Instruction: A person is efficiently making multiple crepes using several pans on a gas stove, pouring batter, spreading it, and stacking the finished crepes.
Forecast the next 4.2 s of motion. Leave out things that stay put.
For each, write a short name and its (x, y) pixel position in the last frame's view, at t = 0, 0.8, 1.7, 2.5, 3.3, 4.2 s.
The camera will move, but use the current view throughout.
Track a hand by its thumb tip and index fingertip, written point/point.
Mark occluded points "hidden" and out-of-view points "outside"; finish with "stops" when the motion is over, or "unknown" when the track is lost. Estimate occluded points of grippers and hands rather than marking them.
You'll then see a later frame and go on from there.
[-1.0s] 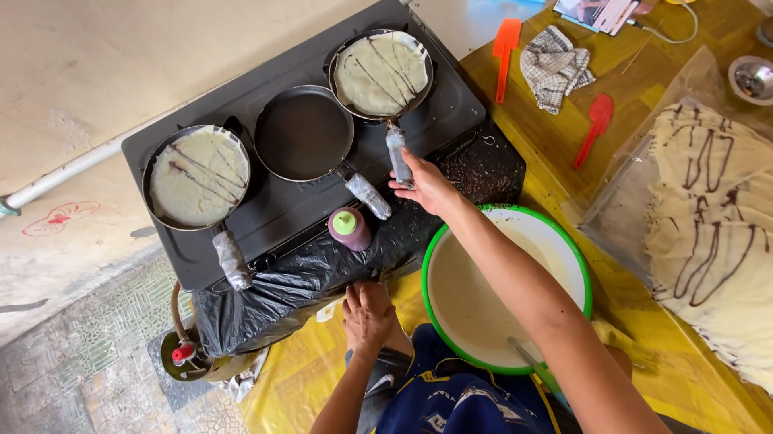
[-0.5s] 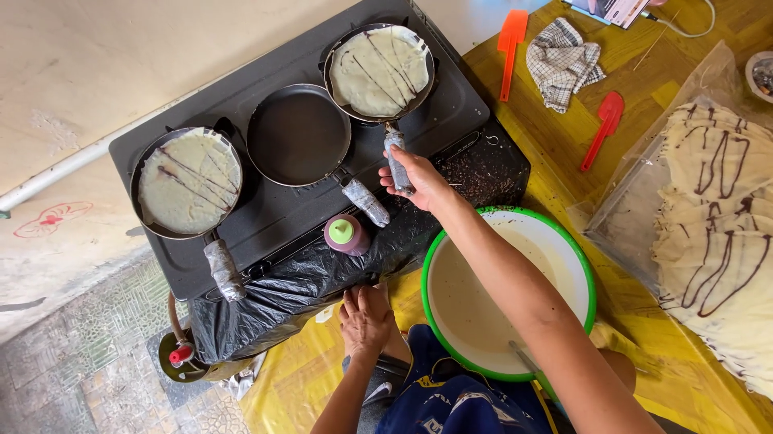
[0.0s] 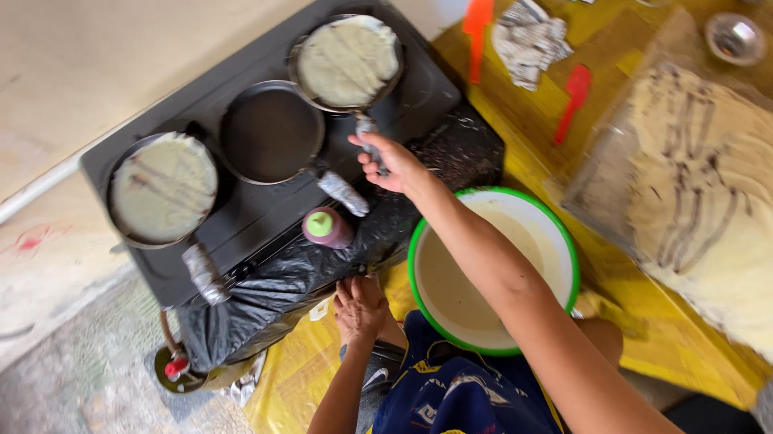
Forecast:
small frying pan with wrapped handle: (348, 64) (712, 129) (652, 108) (273, 129) stops
right hand: (359, 134)/(351, 139) (768, 216)/outside outside (336, 162)/(346, 178) (409, 150)/(428, 156) (621, 371)/(629, 362)

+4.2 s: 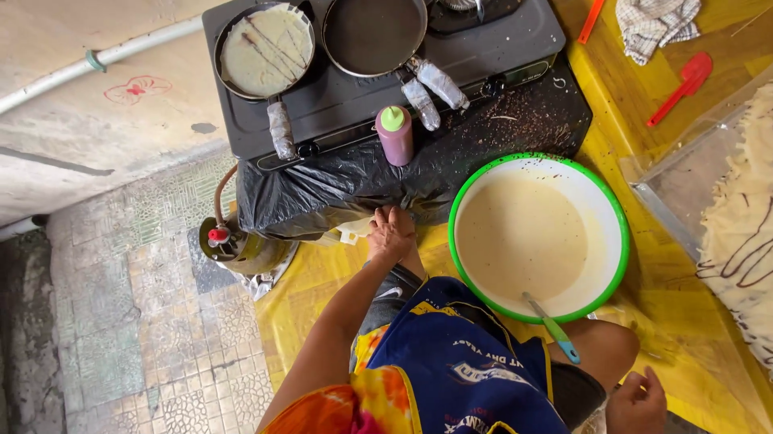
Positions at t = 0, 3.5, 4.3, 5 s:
small frying pan with wrapped handle: (265, 51) (265, 51) (271, 49) (692, 72)
crepe with chocolate stripes: (267, 51) (267, 51) (273, 48) (695, 68)
left hand: (413, 233)/(396, 209) (408, 233)/(388, 210) (397, 233)/(379, 212) (398, 237)/(373, 212)

